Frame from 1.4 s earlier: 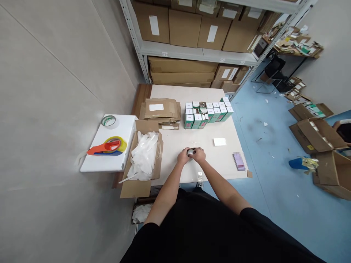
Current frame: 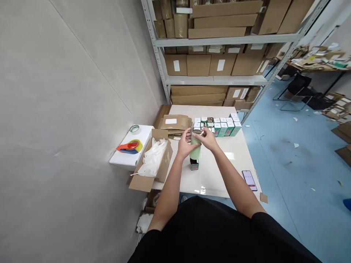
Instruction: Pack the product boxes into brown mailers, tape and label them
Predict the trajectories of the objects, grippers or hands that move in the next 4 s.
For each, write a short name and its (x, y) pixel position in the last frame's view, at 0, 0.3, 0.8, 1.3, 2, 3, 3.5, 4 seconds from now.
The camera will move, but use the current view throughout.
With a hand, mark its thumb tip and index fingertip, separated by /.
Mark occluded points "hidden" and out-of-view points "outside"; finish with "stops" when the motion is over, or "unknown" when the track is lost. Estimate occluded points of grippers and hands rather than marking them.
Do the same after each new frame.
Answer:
pale green tumbler: (195, 145) (196, 144) (203, 147) (199, 147) (197, 148) (194, 143) (193, 145) hidden
left hand: (200, 145)/(190, 128) (196, 139)/(185, 127) (202, 139)/(188, 126) (202, 141)/(183, 126) (199, 140)/(180, 126) (195, 139)/(183, 127) (194, 140)/(187, 130) unknown
right hand: (195, 135)/(200, 133) (201, 150)/(200, 136) (201, 156)/(205, 135) (198, 159)/(206, 134) (196, 158)/(206, 136) (193, 155)/(201, 136) (192, 156)/(200, 138) (196, 161)/(200, 157)

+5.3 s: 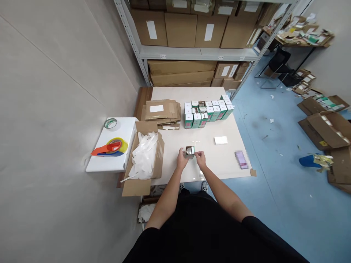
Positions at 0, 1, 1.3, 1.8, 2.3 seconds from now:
open green and white product box: (190, 152) (179, 140) stops
orange and blue tape dispenser: (110, 148) (110, 148) (110, 148) (112, 152) (127, 144)
left hand: (189, 158)/(185, 149) (174, 142)/(170, 134) (163, 139)/(160, 132) (111, 175)/(104, 169) (104, 181)/(98, 176)
right hand: (195, 152)/(195, 153) (181, 139)/(184, 134) (175, 139)/(176, 134) (112, 156)/(111, 152) (128, 153)/(128, 149)

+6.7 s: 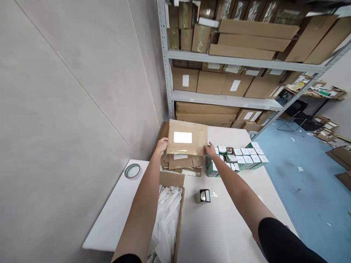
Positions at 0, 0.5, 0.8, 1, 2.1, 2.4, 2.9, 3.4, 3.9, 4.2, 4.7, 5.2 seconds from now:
brown cardboard mailer box: (188, 138) (225, 153) (251, 190) (248, 212) (239, 236) (238, 235) (234, 235) (235, 236) (234, 238) (232, 236) (228, 239) (243, 233)
left hand: (172, 142)/(170, 141) (195, 153)/(188, 147) (216, 189)/(207, 182) (219, 212)/(212, 200) (225, 241)/(218, 219) (227, 245)/(225, 230) (223, 247)/(224, 235) (222, 239)/(215, 219) (223, 236)/(222, 217) (220, 237)/(217, 220) (220, 246)/(215, 223) (232, 234)/(225, 216)
right hand: (204, 145)/(206, 143) (246, 155)/(246, 154) (270, 190)/(269, 188) (271, 212)/(268, 206) (260, 236)/(251, 222) (258, 244)/(254, 227) (246, 250)/(247, 233) (250, 239)/(255, 228) (250, 239)/(256, 222) (247, 240)/(248, 225) (243, 243)/(242, 227) (256, 239)/(253, 221)

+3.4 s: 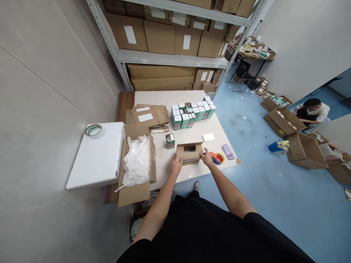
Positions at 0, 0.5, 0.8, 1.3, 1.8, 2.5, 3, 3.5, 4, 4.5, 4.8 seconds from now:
orange and blue tape dispenser: (217, 158) (217, 158) (217, 158) (217, 158) (217, 158) (217, 156) (221, 159) (212, 140) (203, 148) stops
brown cardboard mailer box: (190, 153) (189, 154) (189, 155) (187, 158) (196, 153) (197, 151) (197, 151) (197, 152) stops
left hand: (182, 158)/(177, 149) (183, 157)/(182, 148) (182, 158)/(180, 151) (182, 163)/(178, 153) (191, 156)/(186, 149) (192, 155)/(185, 149) (193, 154)/(186, 149) (193, 154)/(187, 149) (194, 155)/(188, 149) (201, 138)/(199, 143) (201, 139)/(200, 141)
right hand: (200, 153)/(204, 148) (200, 153)/(204, 144) (199, 155)/(200, 148) (197, 158)/(197, 151) (205, 154)/(204, 146) (215, 161)/(215, 158) (220, 163)/(218, 160) (213, 145)/(214, 145) (205, 154)/(205, 152) stops

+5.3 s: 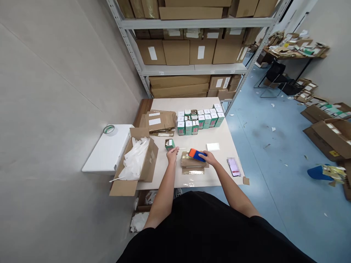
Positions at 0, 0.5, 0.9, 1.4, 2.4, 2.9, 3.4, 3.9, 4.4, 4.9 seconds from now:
orange and blue tape dispenser: (197, 155) (193, 158) (193, 157) (193, 157) (200, 156) (219, 156) (218, 156) (216, 163) (222, 167) (222, 169)
left hand: (179, 147)/(178, 147) (176, 156)/(175, 157) (179, 159)/(179, 159) unknown
right hand: (199, 155)/(200, 155) (193, 156)/(195, 156) (193, 156)/(195, 156) (193, 156)/(195, 157) (200, 155)/(205, 156) (219, 155)/(224, 156) (218, 156)/(222, 157) (214, 163)/(217, 165) (217, 170)/(219, 171) (204, 161)/(206, 158)

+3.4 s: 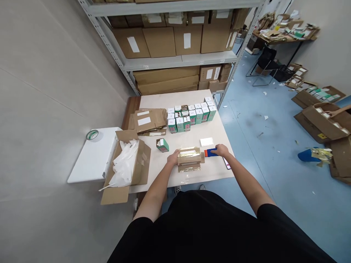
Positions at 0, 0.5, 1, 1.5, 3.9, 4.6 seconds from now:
orange and blue tape dispenser: (212, 153) (210, 159) (216, 163) stops
left hand: (180, 165)/(181, 151) (180, 165)/(181, 151) (178, 165)/(180, 151) (180, 165)/(181, 151) (180, 161)/(174, 152) (182, 161)/(179, 155)
right hand: (211, 152)/(216, 152) (209, 159)/(212, 161) (212, 165)/(214, 166) (197, 158)/(200, 155) unknown

